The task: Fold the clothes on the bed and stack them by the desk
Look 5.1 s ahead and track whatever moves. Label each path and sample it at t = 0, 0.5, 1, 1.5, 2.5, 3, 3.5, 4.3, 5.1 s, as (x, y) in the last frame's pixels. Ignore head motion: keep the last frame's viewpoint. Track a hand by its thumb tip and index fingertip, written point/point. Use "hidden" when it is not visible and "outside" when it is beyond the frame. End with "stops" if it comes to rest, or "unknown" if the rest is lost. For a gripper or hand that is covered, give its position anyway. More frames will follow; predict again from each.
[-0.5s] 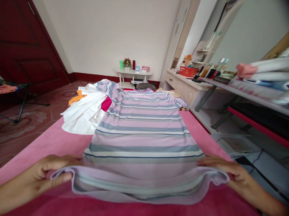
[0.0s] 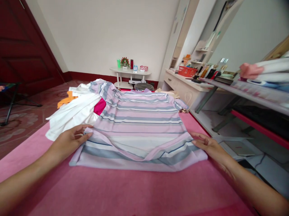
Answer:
right hand: (192, 140)/(189, 134) (178, 143)/(178, 141) (182, 134)/(183, 134) (186, 150)/(183, 149) (200, 144)/(200, 142) (175, 136)/(173, 133) (173, 136)/(175, 137) (173, 137)/(174, 137) (174, 135)/(175, 135)

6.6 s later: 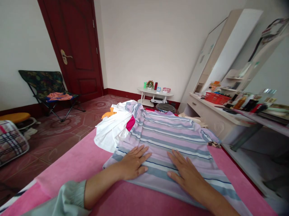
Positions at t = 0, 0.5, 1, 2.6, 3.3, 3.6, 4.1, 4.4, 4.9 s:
lilac and gray striped polo shirt: (168, 145) (169, 144) (160, 132) (162, 139) (176, 145) (176, 144) (172, 140) (166, 139) (164, 138)
left hand: (147, 170)/(152, 154) (121, 155)/(117, 149) (121, 158)/(117, 157) (140, 158)/(150, 151) (166, 147)/(168, 144) (163, 155)/(165, 144) stops
right hand: (168, 173)/(166, 155) (162, 165)/(159, 157) (126, 117)/(125, 114) (156, 98)/(155, 99) (183, 124)/(181, 121) (183, 122)/(182, 120) (168, 117)/(166, 114) (156, 115)/(158, 111) (157, 111)/(159, 109)

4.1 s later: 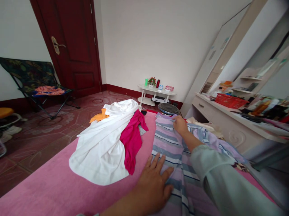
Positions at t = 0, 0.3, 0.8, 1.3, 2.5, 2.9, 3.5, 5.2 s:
lilac and gray striped polo shirt: (183, 159) (174, 156) (172, 155) (184, 159) (210, 202) (210, 206) (202, 182) (197, 175)
left hand: (175, 190)/(175, 168) (173, 190)/(175, 168) (172, 190)/(174, 167) (174, 188)/(174, 168) outside outside outside (178, 169)/(173, 150)
right hand: (175, 123)/(172, 119) (160, 120)/(163, 115) (161, 115)/(163, 112) (171, 132)/(172, 127) outside outside (203, 206)/(194, 193) unknown

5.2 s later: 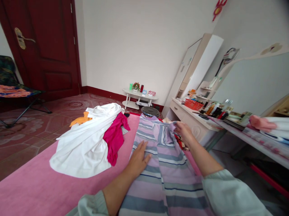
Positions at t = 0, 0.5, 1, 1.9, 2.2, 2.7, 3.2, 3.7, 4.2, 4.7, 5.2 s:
lilac and gray striped polo shirt: (163, 157) (159, 165) (159, 165) (152, 161) (151, 157) (151, 153) stops
left hand: (150, 155)/(148, 143) (147, 154)/(147, 141) (156, 142)/(156, 137) (144, 130)/(143, 128) (143, 135)/(144, 134) (145, 134)/(142, 128) (140, 132)/(140, 130) (143, 136)/(148, 134) (146, 142)/(153, 142) (148, 137)/(149, 134) (151, 139)/(147, 142)

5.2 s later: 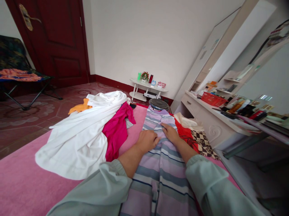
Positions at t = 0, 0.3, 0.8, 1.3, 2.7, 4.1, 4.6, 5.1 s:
lilac and gray striped polo shirt: (160, 155) (160, 155) (160, 164) (169, 177) (161, 164) (163, 174) (165, 179) outside
left hand: (161, 138)/(156, 140) (159, 141)/(155, 141) (157, 144)/(155, 139) outside (151, 206)/(147, 210) outside outside unknown
right hand: (164, 126)/(161, 123) (160, 131)/(159, 124) (193, 179)/(186, 172) outside (162, 166)/(159, 167) outside outside unknown

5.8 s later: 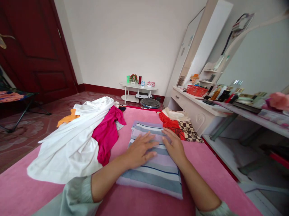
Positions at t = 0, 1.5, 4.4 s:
lilac and gray striped polo shirt: (153, 158) (151, 156) (153, 171)
left hand: (155, 154)/(159, 144) (136, 138)/(135, 130) outside
right hand: (163, 138)/(161, 132) (166, 139)/(165, 132) (183, 144)/(183, 139)

